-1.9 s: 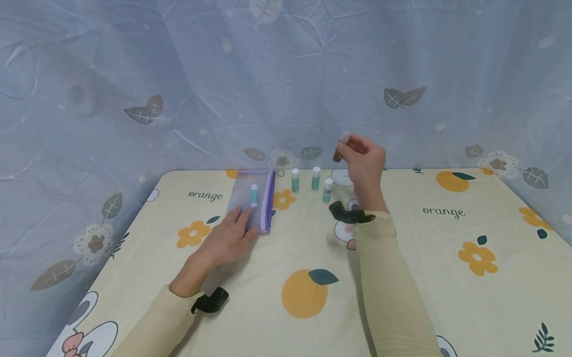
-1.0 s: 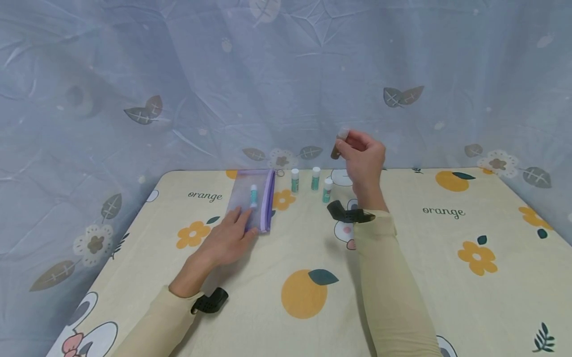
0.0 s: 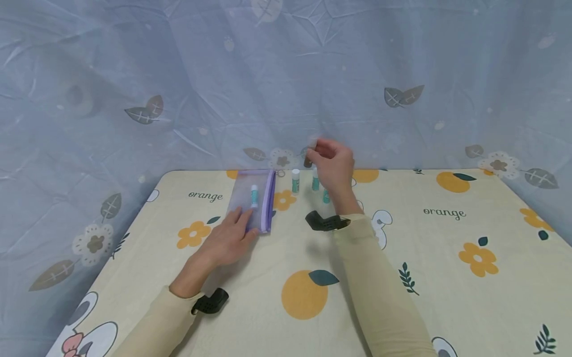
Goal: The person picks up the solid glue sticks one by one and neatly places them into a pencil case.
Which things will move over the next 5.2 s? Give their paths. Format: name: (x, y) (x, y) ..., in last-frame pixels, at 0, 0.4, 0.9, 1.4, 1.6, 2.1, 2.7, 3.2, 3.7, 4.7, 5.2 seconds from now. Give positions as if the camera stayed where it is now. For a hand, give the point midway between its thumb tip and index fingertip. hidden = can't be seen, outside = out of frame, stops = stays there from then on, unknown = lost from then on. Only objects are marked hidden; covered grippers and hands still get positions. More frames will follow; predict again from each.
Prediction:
brown glue stick with a pale cap: (310, 155) (302, 156) (289, 162) (281, 165) (279, 165) (278, 167) (278, 174) (276, 184) stops
right hand: (309, 146) (301, 148) (286, 154) (278, 158) (276, 159) (275, 161) (275, 169) (274, 178) stops

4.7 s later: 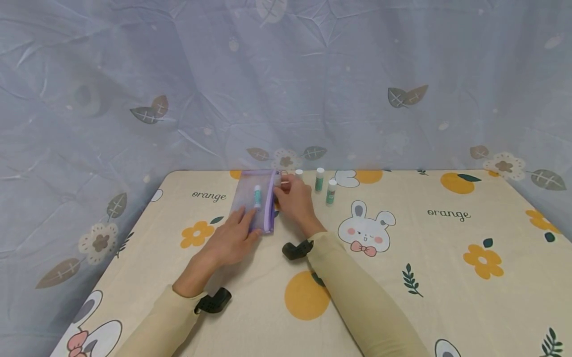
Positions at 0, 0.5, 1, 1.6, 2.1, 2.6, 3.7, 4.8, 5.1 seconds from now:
right hand: (276, 183) (276, 181) (275, 183) (273, 190) (273, 193) (273, 192) (268, 175) (276, 156) (284, 152)

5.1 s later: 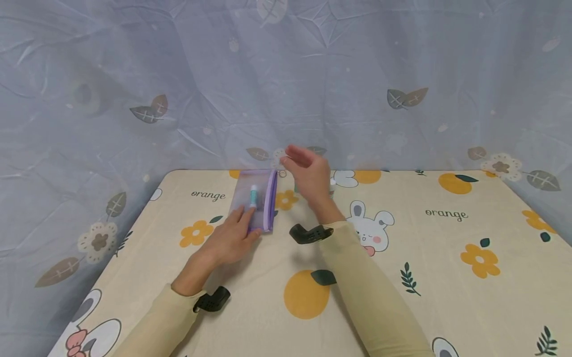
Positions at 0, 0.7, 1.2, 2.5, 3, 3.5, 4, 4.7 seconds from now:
right hand: (284, 152) (308, 148) (325, 146) (334, 155) (329, 170) (327, 181) (327, 187) (330, 186)

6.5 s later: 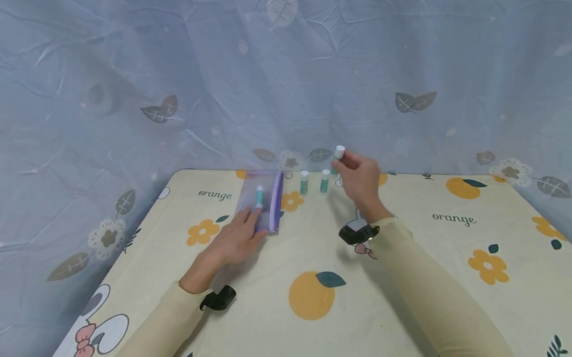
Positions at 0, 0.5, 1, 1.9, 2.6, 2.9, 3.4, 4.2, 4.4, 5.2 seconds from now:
green glue stick with a white cap: (338, 160) (337, 156) (331, 155) (301, 153) (281, 154) (279, 157) (279, 166) (279, 180) (280, 182) (282, 187)
right hand: (335, 156) (334, 152) (329, 151) (298, 150) (279, 150) (277, 152) (275, 162) (276, 176) (278, 177) (280, 182)

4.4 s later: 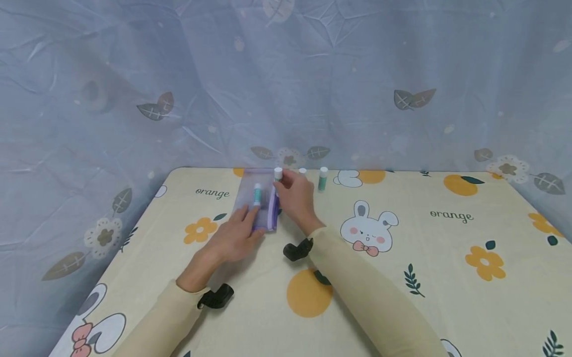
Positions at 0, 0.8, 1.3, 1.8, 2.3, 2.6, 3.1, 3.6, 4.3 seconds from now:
green glue stick with a white cap: (278, 180) (280, 185) (280, 185) (277, 185) (275, 189) (274, 190) (273, 190) (264, 191) (263, 194)
right hand: (276, 176) (278, 180) (279, 180) (278, 182) (275, 187) stops

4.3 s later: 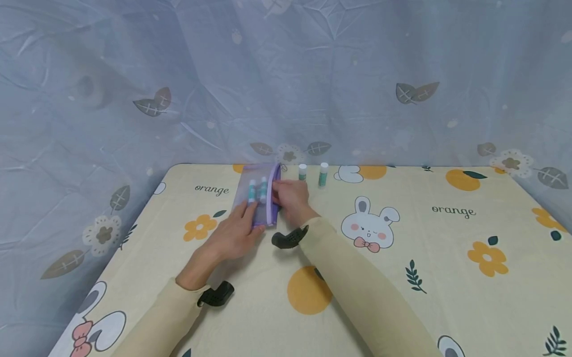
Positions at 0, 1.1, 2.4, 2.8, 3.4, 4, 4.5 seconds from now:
right hand: (272, 182) (278, 178) (274, 151) (280, 147) (301, 141) (324, 140) (333, 140)

